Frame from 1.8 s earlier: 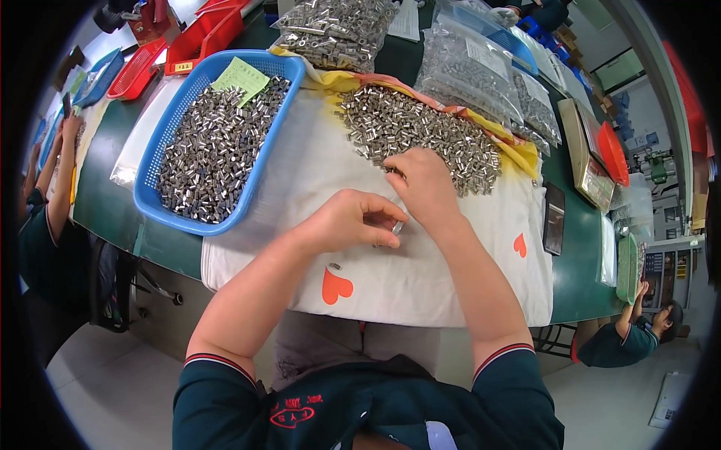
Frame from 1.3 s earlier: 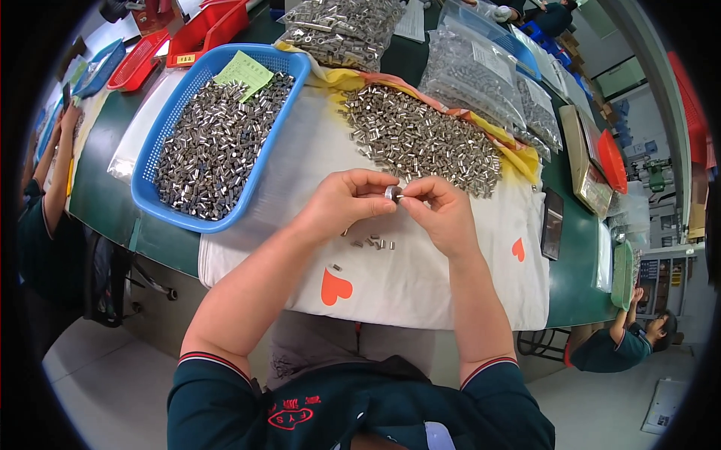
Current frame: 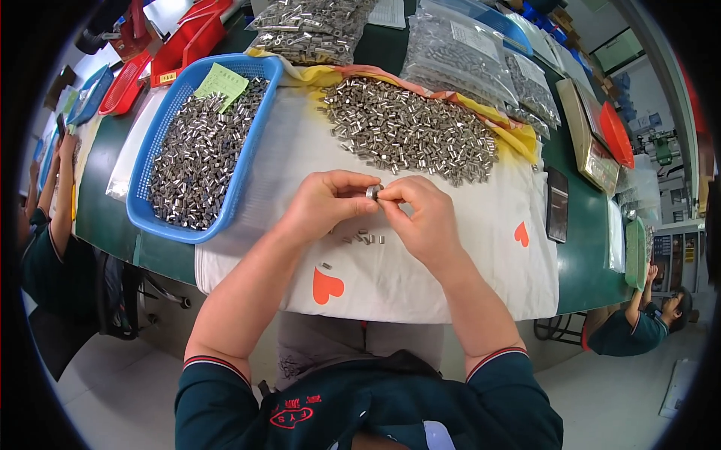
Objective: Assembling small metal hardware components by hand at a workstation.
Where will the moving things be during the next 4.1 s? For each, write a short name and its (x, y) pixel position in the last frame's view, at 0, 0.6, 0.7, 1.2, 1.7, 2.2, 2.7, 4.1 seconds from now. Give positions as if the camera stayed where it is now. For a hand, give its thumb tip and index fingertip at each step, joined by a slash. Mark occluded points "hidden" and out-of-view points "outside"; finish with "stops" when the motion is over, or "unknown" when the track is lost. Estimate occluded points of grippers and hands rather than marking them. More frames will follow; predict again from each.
left hand: (371, 206)/(374, 182) (368, 208)/(372, 181) (368, 208)/(372, 181) (377, 217)/(383, 192) (379, 218)/(384, 194) (375, 204)/(379, 179) (377, 209)/(379, 185) (372, 201)/(375, 178)
right hand: (387, 202)/(389, 199) (388, 199)/(387, 192) (388, 200)/(385, 193) (397, 197)/(396, 192) (401, 181)/(401, 180) (390, 197)/(387, 191) (395, 197)/(394, 194) (388, 198)/(388, 192)

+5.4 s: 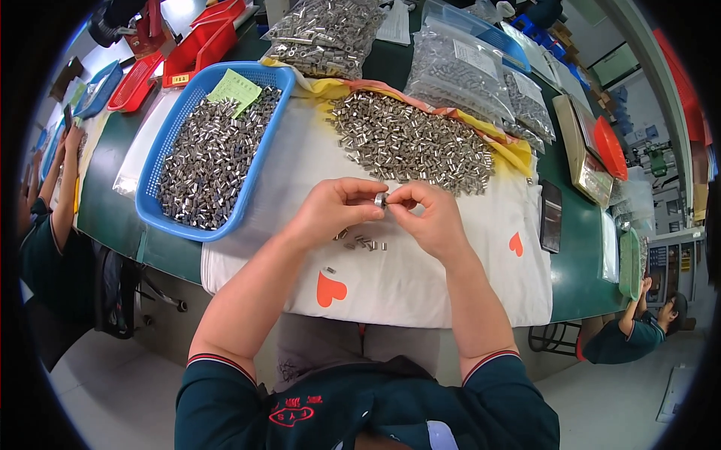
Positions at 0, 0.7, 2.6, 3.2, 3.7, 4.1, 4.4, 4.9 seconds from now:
silver metal ring gauge: (380, 200) (390, 225) (380, 201) (386, 215) (381, 200) (385, 213) (388, 214) (381, 199)
small metal sleeve: hidden hidden hidden (401, 185) (388, 203) hidden hidden hidden
left hand: (378, 211)/(382, 189) (386, 238)/(392, 216) (380, 214)/(383, 192) (384, 227)/(390, 206) (380, 212)/(383, 191) (385, 226)/(390, 203) (384, 229)/(390, 207) (380, 211)/(383, 189)
right hand: (394, 207)/(393, 200) (412, 188)/(412, 183) (394, 210)/(395, 205) (410, 187)/(409, 185) (395, 208)/(395, 203) (401, 206)/(401, 198) (401, 187)/(405, 185) (397, 206)/(397, 201)

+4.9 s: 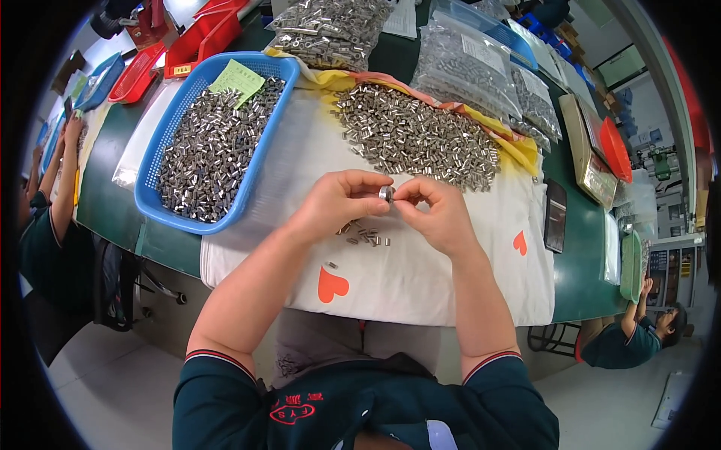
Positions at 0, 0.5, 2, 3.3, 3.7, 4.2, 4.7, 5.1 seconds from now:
silver metal ring gauge: (386, 193) (387, 198) (388, 204) (387, 195) (389, 204) (387, 199) (386, 196) (390, 211)
left hand: (384, 205)/(388, 183) (386, 210)/(389, 188) (387, 214)/(390, 192) (385, 208)/(388, 186) (387, 214)/(391, 191) (386, 212)/(391, 192) (384, 206)/(387, 185) (389, 225)/(395, 203)
right hand: (403, 200)/(402, 195) (400, 205)/(400, 197) (404, 205)/(403, 196) (403, 206)/(404, 200) (400, 207)/(406, 202) (412, 179)/(416, 173) (398, 203)/(399, 197) (412, 194)/(414, 179)

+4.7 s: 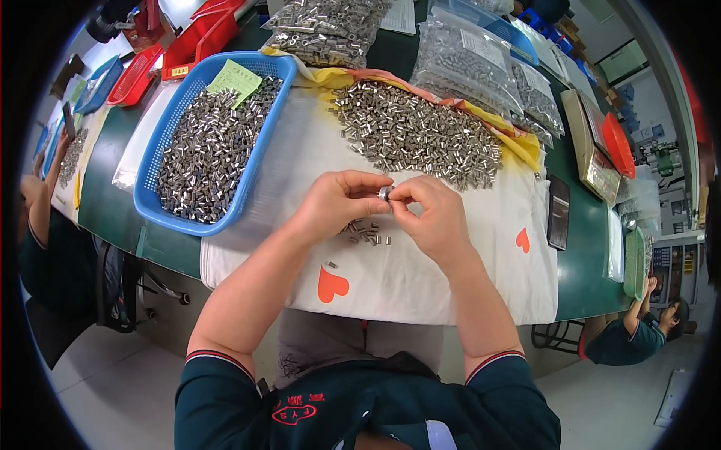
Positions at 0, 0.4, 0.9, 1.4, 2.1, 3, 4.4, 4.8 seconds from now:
silver metal ring gauge: (384, 193) (389, 209) (394, 249) (395, 252) (389, 249) (383, 194) stops
left hand: (382, 204)/(385, 183) (388, 223)/(393, 201) (389, 264)/(398, 240) (389, 267)/(399, 242) (385, 266)/(394, 243) (381, 207)/(385, 184) (380, 203)/(386, 181) (380, 209)/(383, 186)
right hand: (396, 200)/(397, 195) (410, 191)/(412, 176) (406, 152)/(407, 136) (448, 163)/(449, 153) (417, 198)/(414, 191) (395, 204)/(397, 198) stops

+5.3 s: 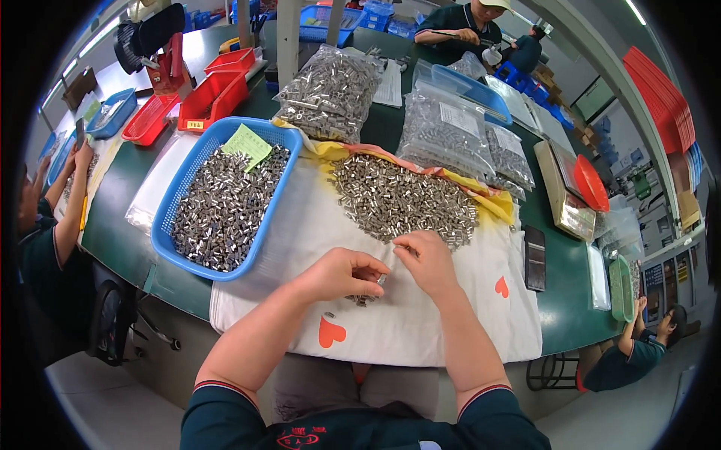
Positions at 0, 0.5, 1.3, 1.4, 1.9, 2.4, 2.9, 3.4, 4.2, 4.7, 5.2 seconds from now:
silver metal ring gauge: (381, 279) (382, 280) (378, 255) (377, 256) (377, 263) (380, 264) (378, 257) (376, 259) (377, 259) (377, 258) (383, 271)
left hand: (378, 290)/(384, 270) (379, 294)/(386, 275) (375, 265)/(380, 246) (376, 266)/(380, 246) (379, 274)/(382, 254) (379, 276)/(382, 258) (375, 269)/(379, 249) (376, 272)/(378, 252) (377, 273)/(381, 255) (376, 271)/(378, 251) (379, 282)/(382, 263)
right hand: (395, 253)/(396, 250) (390, 248)/(388, 242) (391, 262)/(388, 256) (390, 262)/(388, 258) (393, 262)/(393, 254) (411, 254)/(412, 252) (390, 265)/(389, 260) (391, 266)/(392, 262) (401, 253)/(402, 250) (388, 266)/(389, 260) (417, 247)/(418, 241)

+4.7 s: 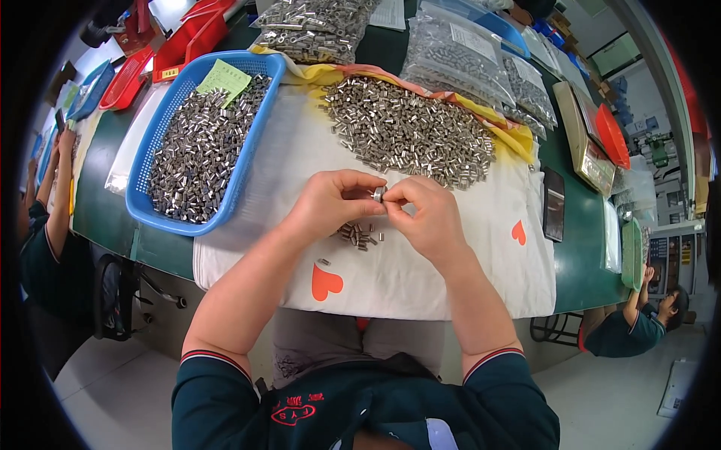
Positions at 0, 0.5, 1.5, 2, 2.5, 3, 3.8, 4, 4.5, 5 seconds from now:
silver metal ring gauge: (379, 193) (386, 209) (377, 190) (386, 215) (381, 200) (379, 191) (383, 200) (381, 195) (380, 190) (387, 206)
small metal sleeve: hidden hidden hidden (426, 191) (411, 192) (385, 195) hidden hidden hidden hidden
left hand: (377, 209)/(379, 186) (381, 222)/(385, 200) (375, 204)/(379, 180) (382, 231)/(387, 208) (380, 215)/(384, 194) (375, 206)/(380, 181) (381, 213)/(385, 191) (375, 210)/(381, 187) (375, 204)/(379, 182) (383, 218)/(387, 194)
right hand: (391, 203)/(392, 197) (425, 181)/(426, 175) (393, 200)/(394, 193) (426, 201)/(434, 191) (416, 195)/(417, 193) (393, 201)/(393, 195) (419, 187)/(421, 185) (414, 190)/(415, 189) (393, 199)/(392, 193) (417, 185)/(420, 180)

